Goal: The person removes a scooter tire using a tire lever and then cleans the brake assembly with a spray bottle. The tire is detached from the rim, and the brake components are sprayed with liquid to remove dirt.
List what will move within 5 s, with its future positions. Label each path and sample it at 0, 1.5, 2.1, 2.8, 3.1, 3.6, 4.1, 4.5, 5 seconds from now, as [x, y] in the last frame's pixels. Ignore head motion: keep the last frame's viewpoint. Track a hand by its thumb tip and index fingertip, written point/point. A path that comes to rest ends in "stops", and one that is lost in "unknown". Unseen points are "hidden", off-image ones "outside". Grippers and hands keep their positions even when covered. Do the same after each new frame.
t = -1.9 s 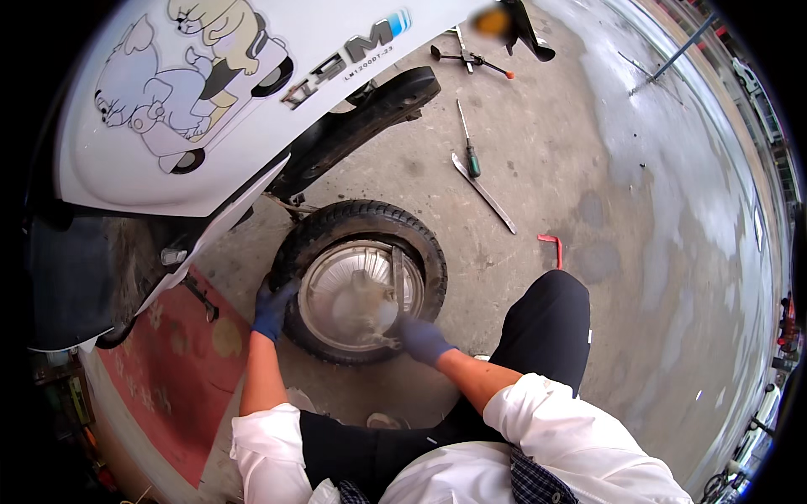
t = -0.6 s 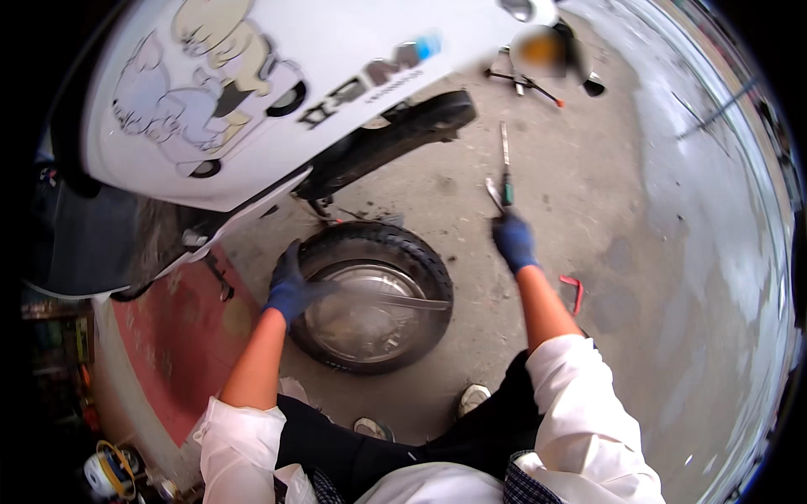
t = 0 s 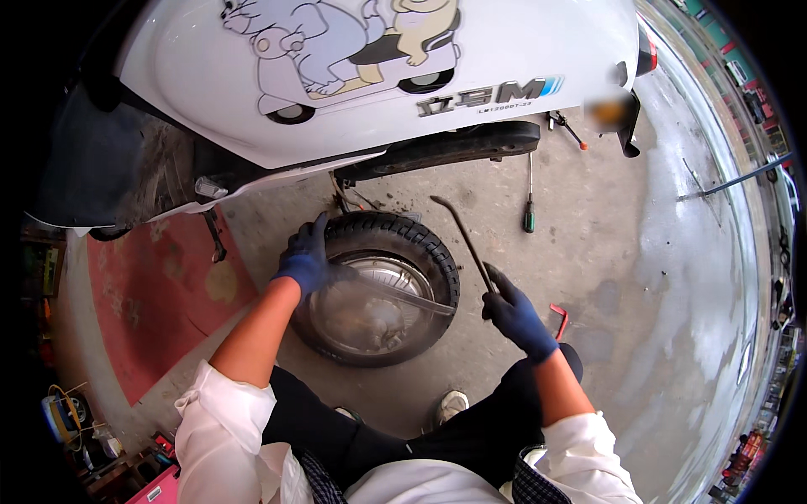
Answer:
curved-tip steel tire lever: [470, 247] [397, 270] [377, 300] [441, 316] [453, 290] [505, 258] [488, 244] [450, 291] [396, 287]
left hand: [351, 276]/[323, 214] [351, 273]/[323, 216] [350, 281]/[315, 228] [343, 275]/[311, 224] [340, 275]/[307, 223] [342, 281]/[309, 228] [340, 276]/[309, 225] [349, 275]/[316, 226] [348, 282]/[307, 243]
right hand: [487, 299]/[484, 279] [464, 290]/[455, 276] [395, 356]/[389, 330] [434, 329]/[457, 297] [445, 321]/[440, 317] [492, 284]/[498, 282] [506, 292]/[501, 274] [491, 308]/[478, 293] [442, 336]/[434, 309]

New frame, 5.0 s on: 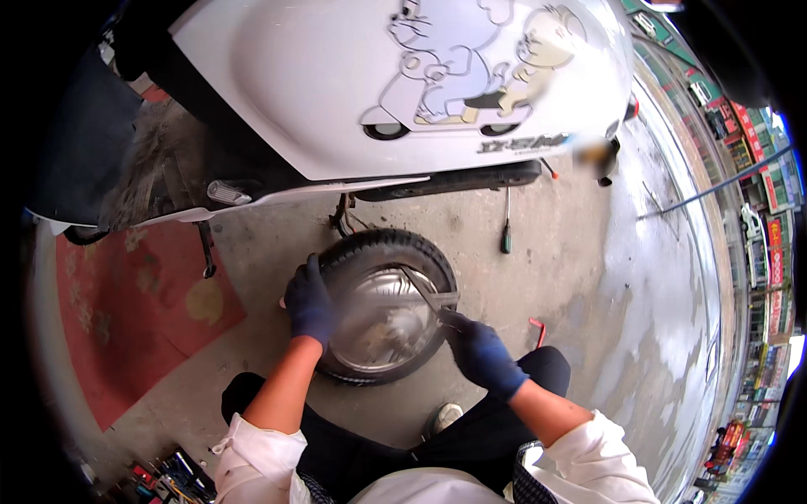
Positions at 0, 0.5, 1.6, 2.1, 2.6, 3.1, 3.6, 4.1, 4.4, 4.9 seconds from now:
scooter wheel with black tire: [378, 309] [376, 307] [392, 308] [386, 308] [381, 308] [378, 308] [383, 307] [389, 308] [386, 310] [395, 308]
flat steel tire lever: [403, 300] [415, 298] [432, 294] [424, 291] [408, 294] [403, 294] [413, 289] [434, 292] [434, 294] [449, 291]
curved-tip steel tire lever: [426, 297] [398, 303] [449, 290] [474, 275] [472, 274] [469, 271] [439, 288] [416, 311] stops
left hand: [354, 297]/[312, 257] [341, 304]/[291, 274] [368, 278]/[359, 231] [365, 281]/[354, 234] [368, 280]/[354, 235] [367, 282]/[354, 236] [364, 276]/[355, 232] [363, 276]/[352, 233] [360, 283]/[348, 234] [385, 274]/[363, 222]
right hand: [454, 344]/[445, 320] [415, 355]/[414, 325] [481, 312]/[479, 301] [511, 296]/[501, 282] [517, 290]/[505, 279] [514, 287]/[502, 276] [463, 332]/[461, 311] [404, 363]/[426, 332] [414, 371]/[429, 335] [422, 350]/[425, 342]

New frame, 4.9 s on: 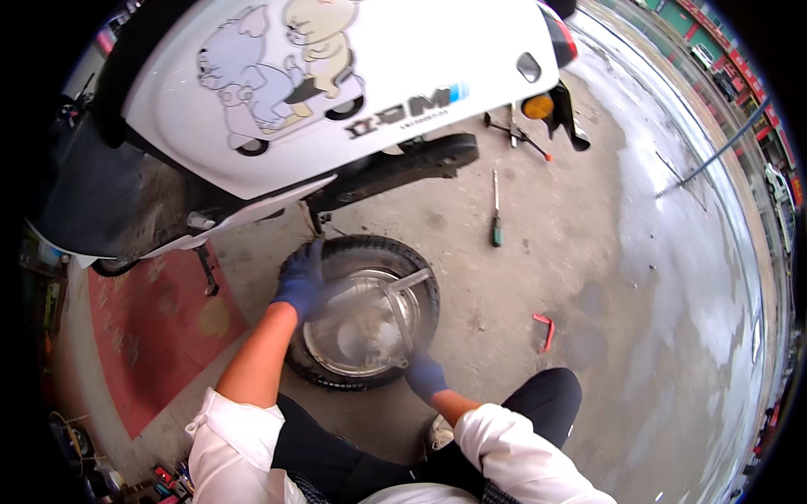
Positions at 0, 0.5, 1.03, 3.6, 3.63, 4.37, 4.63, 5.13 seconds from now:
scooter wheel with black tire: [359, 315] [355, 313] [357, 313] [375, 281] [377, 279] [377, 271] [372, 276] [367, 301]
flat steel tire lever: [385, 291] [382, 358] stops
curved-tip steel tire lever: [401, 323] [439, 297] [355, 303] [409, 293] [415, 293] [364, 296] [346, 283] [333, 277]
left hand: [346, 283]/[321, 237] [321, 350]/[304, 321] [322, 318]/[312, 288] [322, 287]/[313, 271] [314, 292]/[304, 274] [340, 298]/[333, 275] [340, 291]/[336, 271] [336, 292]/[332, 275]
right hand: [410, 360]/[416, 352] [452, 338]/[452, 340] [402, 324]/[384, 304] [378, 355]/[401, 329] [376, 352]/[397, 330] [401, 307]/[391, 293] [380, 284]/[374, 278] [345, 262]/[346, 257]

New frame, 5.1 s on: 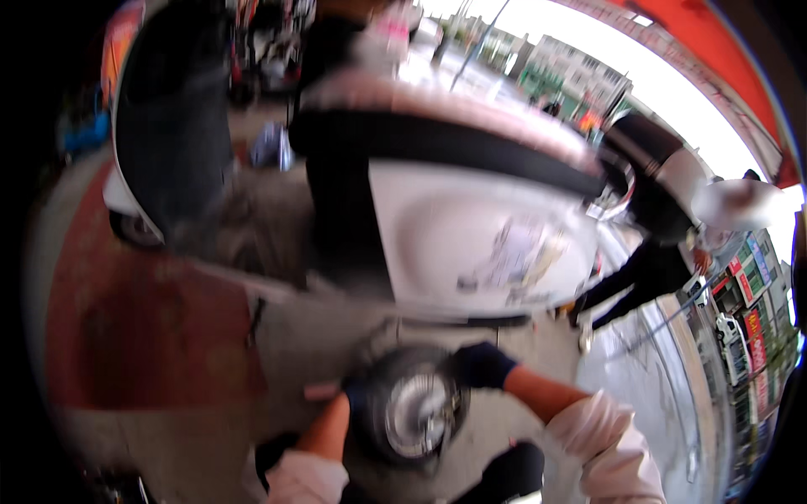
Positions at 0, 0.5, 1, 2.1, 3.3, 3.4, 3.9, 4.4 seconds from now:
curved-tip steel tire lever: [423, 382] [425, 374] [422, 399] [429, 408] [415, 416] [414, 414] [399, 440] [425, 417]
left hand: [388, 392]/[381, 378] [386, 399]/[384, 382] [387, 400]/[384, 377] [381, 433]/[363, 409] [379, 397]/[377, 378] [380, 395]/[375, 376] [375, 399]/[361, 377] [375, 416]/[362, 395]
right hand: [451, 374]/[447, 371] [449, 377]/[441, 374] [457, 423]/[450, 401] [467, 425]/[458, 412] [433, 444]/[442, 440] [433, 445]/[443, 442] [395, 469]/[396, 463] [457, 438]/[451, 420]

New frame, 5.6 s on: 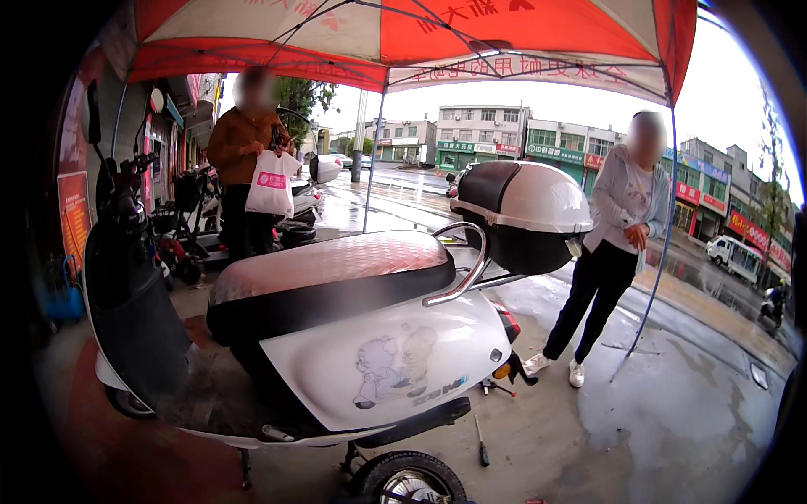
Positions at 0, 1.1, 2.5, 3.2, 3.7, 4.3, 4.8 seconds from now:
scooter wheel with black tire: [410, 486] [404, 498] [411, 500] [398, 502] [405, 500] outside [407, 502]
left hand: [375, 497]/[353, 474] [374, 503]/[338, 486] outside outside/[364, 499] outside/[342, 499] outside/[329, 493] outside/[345, 495]
right hand: outside outside outside/[427, 501] [435, 503]/[416, 498] outside/[428, 503] outside outside

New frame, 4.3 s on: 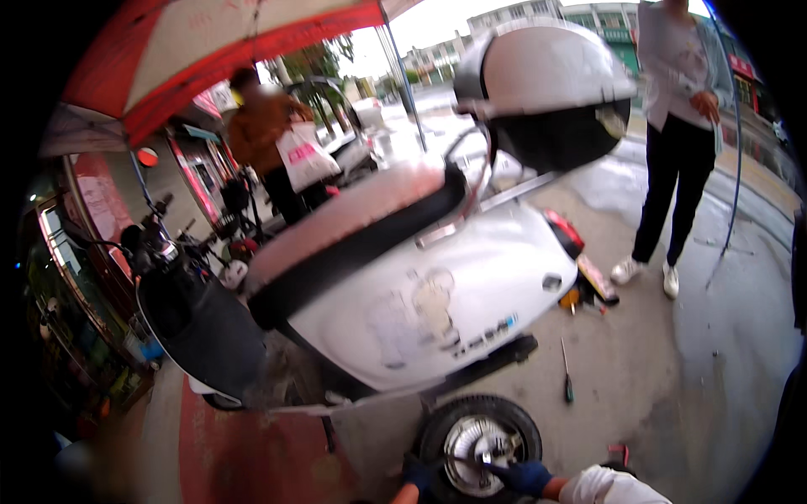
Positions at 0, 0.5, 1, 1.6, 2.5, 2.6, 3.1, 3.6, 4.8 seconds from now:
scooter wheel with black tire: [479, 450] [483, 450] [485, 447] [486, 446] [506, 441] [490, 437] [495, 430] [481, 462] [462, 492]
curved-tip steel tire lever: [472, 462] [472, 466] [481, 459] outside [513, 458] [497, 453] [532, 414] [548, 406] [544, 422]
left hand: [450, 455]/[413, 442] [451, 457]/[421, 445] [453, 477]/[435, 458] [461, 482]/[454, 467] [444, 478]/[440, 468] [442, 477]/[441, 468] [445, 438]/[437, 430] [413, 473]/[413, 467] [417, 489]/[420, 491]
right hand: [510, 474]/[490, 464] [508, 482]/[497, 466] [513, 479]/[511, 459] outside [521, 438]/[523, 434] [519, 438]/[521, 433] [538, 421]/[543, 422] [550, 428]/[553, 434] [541, 452]/[539, 454]

